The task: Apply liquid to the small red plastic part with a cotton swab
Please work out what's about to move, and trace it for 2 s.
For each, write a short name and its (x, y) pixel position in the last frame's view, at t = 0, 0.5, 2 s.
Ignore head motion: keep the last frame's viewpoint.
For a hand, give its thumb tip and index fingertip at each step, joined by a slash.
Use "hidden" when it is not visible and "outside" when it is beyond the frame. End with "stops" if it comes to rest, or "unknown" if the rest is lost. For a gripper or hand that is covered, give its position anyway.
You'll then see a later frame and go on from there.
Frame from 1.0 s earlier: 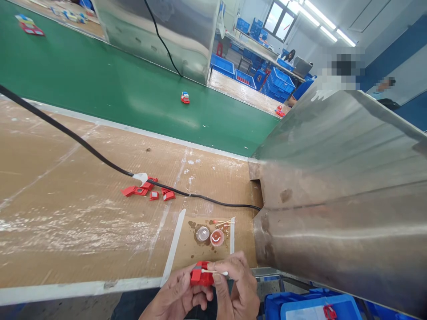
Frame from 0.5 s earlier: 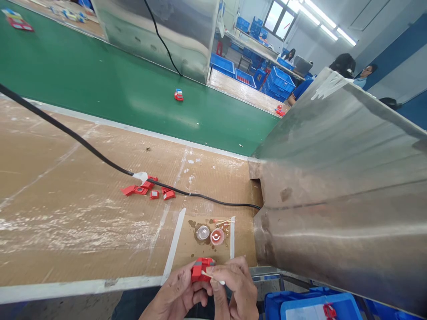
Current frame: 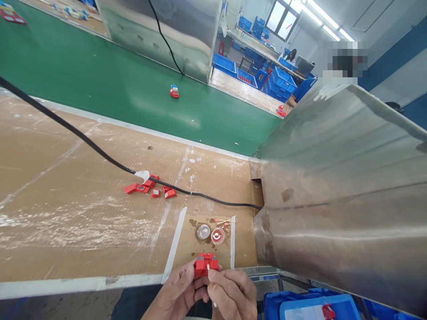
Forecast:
red plastic toy part: (206, 265) (207, 264) (79, 249)
cotton swab: (211, 279) (210, 280) (228, 235)
left hand: (196, 266)/(211, 268) (196, 265)/(213, 262) (57, 251)/(96, 233)
right hand: (218, 290)/(205, 289) (219, 298)/(204, 295) (175, 220)/(158, 190)

